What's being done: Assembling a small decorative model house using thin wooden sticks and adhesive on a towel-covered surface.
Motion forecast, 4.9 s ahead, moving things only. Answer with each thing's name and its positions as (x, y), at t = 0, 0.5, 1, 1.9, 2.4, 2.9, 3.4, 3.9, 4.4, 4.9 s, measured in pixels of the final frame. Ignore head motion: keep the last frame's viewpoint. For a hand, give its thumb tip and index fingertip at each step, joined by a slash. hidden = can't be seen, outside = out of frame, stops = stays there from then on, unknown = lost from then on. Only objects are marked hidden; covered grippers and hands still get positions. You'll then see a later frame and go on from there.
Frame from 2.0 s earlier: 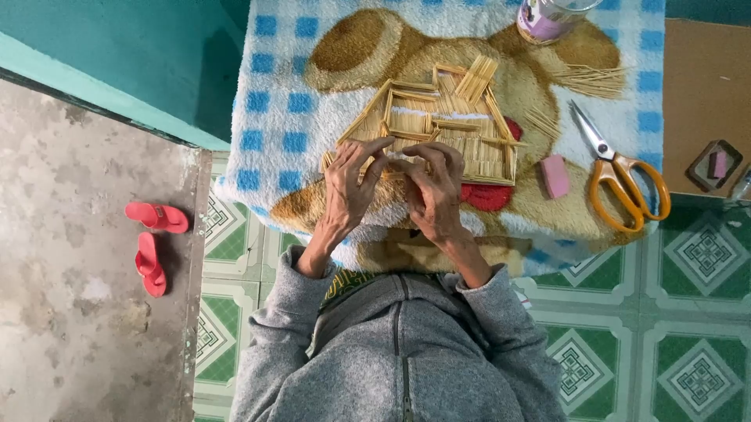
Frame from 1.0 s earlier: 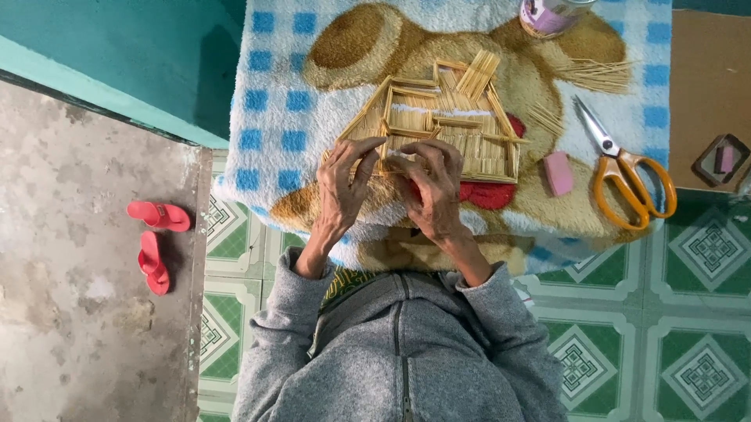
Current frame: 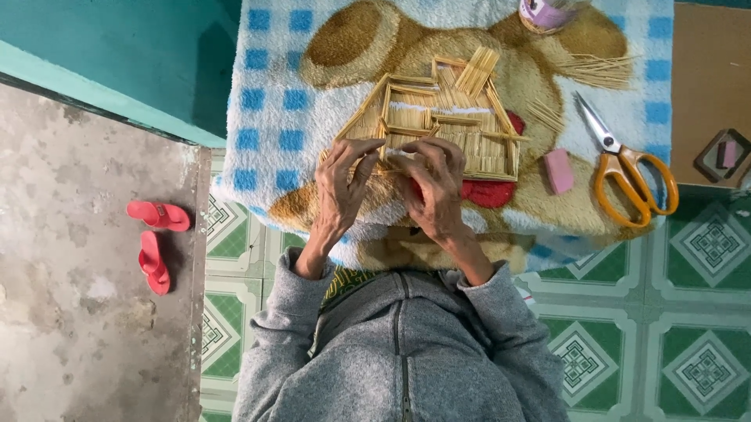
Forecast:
white cloth with red stripe: hidden (472, 284) (519, 289) (505, 289) (504, 294) (506, 291) (502, 291) (499, 292) (493, 291) (491, 294)
left hand: (374, 150)/(383, 140) (358, 180)/(358, 163) (497, 288)/(516, 289) (495, 285)/(483, 282) (490, 284)/(488, 278) (487, 281)/(485, 278) (486, 275)/(487, 270) (482, 279)/(501, 272) (480, 272)/(493, 271) (489, 289)/(477, 283)
right hand: (393, 168)/(390, 159) (481, 228)/(479, 216) (528, 306)/(537, 293) (513, 305)/(518, 314) (516, 306)/(515, 314) (532, 306)/(521, 311) (535, 302)/(532, 296) (528, 301)/(529, 299) (524, 300)/(522, 299) (523, 302)/(521, 302)

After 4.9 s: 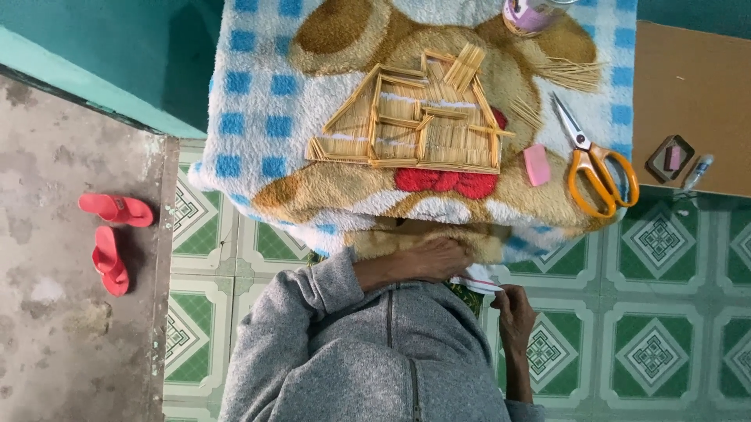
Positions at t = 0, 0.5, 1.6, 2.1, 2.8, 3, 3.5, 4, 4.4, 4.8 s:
narrow strip of glued sticks: (492, 131) (492, 131) (492, 131) (489, 133) (439, 230) (434, 231) (432, 234) (430, 235) (443, 229) (453, 225)
white cloth with red stripe: (478, 280) (475, 280) (457, 268) stops
left hand: (470, 280)/(457, 274) (463, 269)/(462, 262) (478, 268)/(460, 267) (446, 263)/(457, 255) (441, 240)/(437, 215) (438, 238)/(434, 226) (437, 237)/(433, 230) (442, 244)/(439, 230) (437, 234)/(435, 226) (431, 235)/(431, 218)
right hand: (501, 291)/(499, 291) (497, 293)/(494, 295) (545, 186)/(551, 185) (506, 137)/(513, 130) (464, 231)/(464, 227) (462, 228)/(459, 224) (459, 231)/(459, 227) (440, 233)/(447, 220) (441, 235)/(444, 221) (473, 220)/(471, 216)

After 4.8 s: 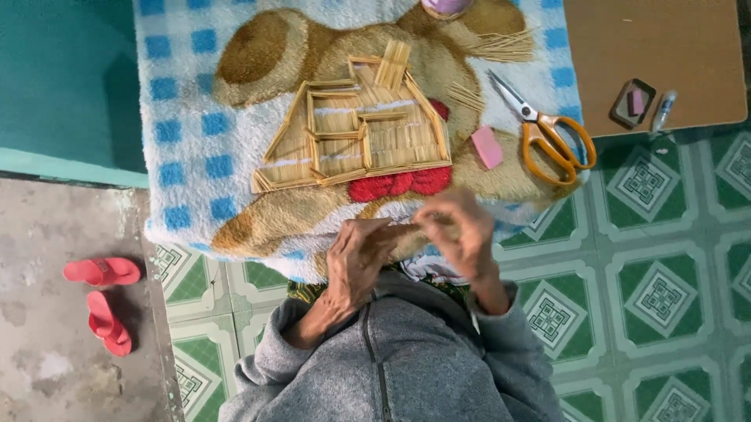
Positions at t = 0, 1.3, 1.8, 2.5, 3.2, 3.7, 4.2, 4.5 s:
narrow strip of glued sticks: (407, 227) (434, 133) stops
small rectangular stick panel: (392, 66) (392, 66) (392, 66) (390, 64) (391, 65) (390, 65) (400, 52) (422, 123)
left hand: (390, 242)/(385, 225) (392, 249)/(397, 243) stops
right hand: (422, 220)/(420, 216) (456, 131)/(458, 134) (458, 110)/(452, 117) (402, 37)/(405, 34) (393, 38)/(398, 37) (391, 38)/(394, 37) (403, 26)/(403, 25) (421, 86)/(427, 95)

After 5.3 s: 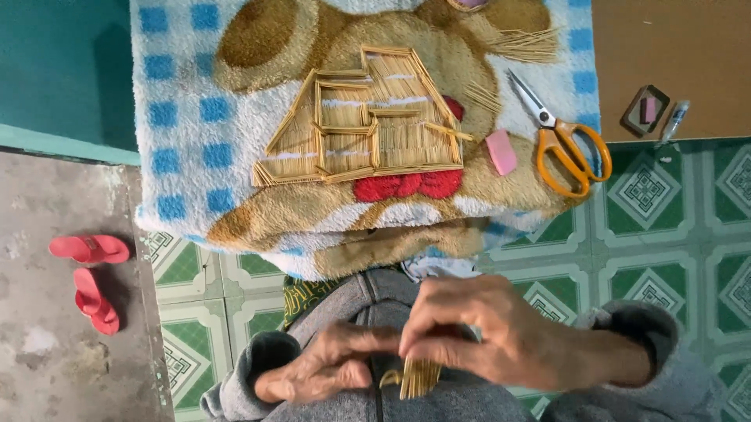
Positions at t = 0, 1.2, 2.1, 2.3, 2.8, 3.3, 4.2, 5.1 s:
small rectangular stick panel: (420, 375) (420, 393) (397, 43) (400, 47) stops
left hand: (360, 377)/(416, 352) (385, 321)/(418, 319) (369, 312)/(393, 300) (370, 311)/(394, 300) (372, 305)/(392, 295) (356, 319)/(358, 314) (183, 179)/(198, 181) (198, 177)/(203, 181)
right hand: (412, 361)/(406, 354) (418, 372)/(411, 370) (398, 11)/(401, 14) (399, 19)/(404, 19) (396, 19)/(397, 17) (474, 8)/(477, 10) (525, 218)/(524, 208) (528, 220)/(524, 209)

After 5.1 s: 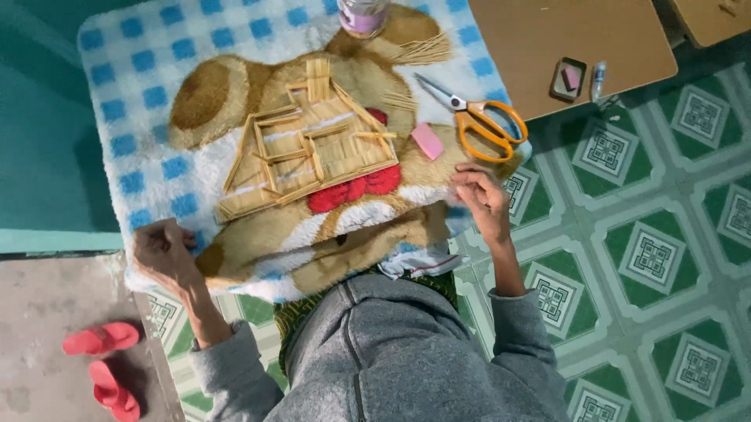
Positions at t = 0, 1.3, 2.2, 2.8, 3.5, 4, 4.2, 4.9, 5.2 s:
single thin wooden stick: hidden hidden (421, 34) (385, 123) (332, 257) hidden hidden hidden hidden
left hand: (166, 221)/(170, 223) (159, 216)/(167, 213) (162, 217)/(170, 215) (296, 268)/(295, 253) (332, 256)/(329, 258) (321, 251)/(326, 255) (318, 252)/(319, 258) (314, 270)/(316, 262) (306, 273)/(311, 259)
right hand: (459, 185)/(454, 178) (436, 51)/(434, 52) (429, 45)/(430, 41) (366, 241)/(365, 229) (336, 263)/(339, 260) (350, 244)/(355, 237) (426, 106)/(426, 115) (428, 93)/(427, 101) (345, 248)/(345, 242)

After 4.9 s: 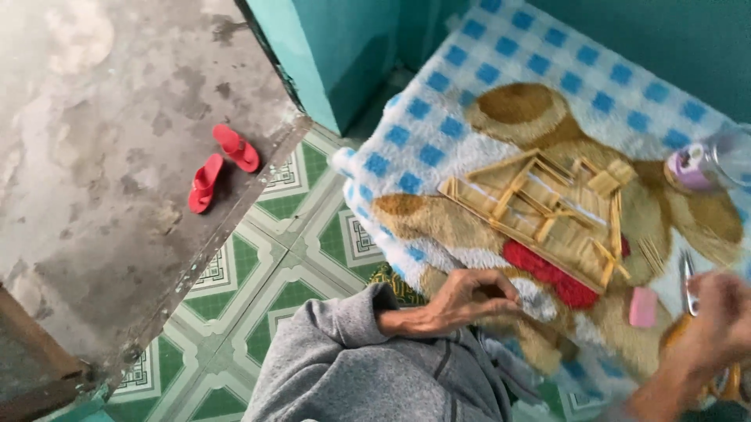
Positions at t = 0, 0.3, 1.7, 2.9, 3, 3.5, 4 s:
left hand: (514, 307)/(515, 302) (515, 306)/(520, 298) (529, 307)/(524, 307) (527, 305)/(526, 302) (529, 302)/(528, 301) (518, 300)/(517, 301) (502, 286)/(505, 288)
right hand: (703, 281)/(694, 285) (527, 310)/(531, 307) (519, 310)/(522, 312) (516, 303)/(516, 308) (524, 307)/(523, 309) (504, 326)/(510, 322) (663, 328)/(652, 319)

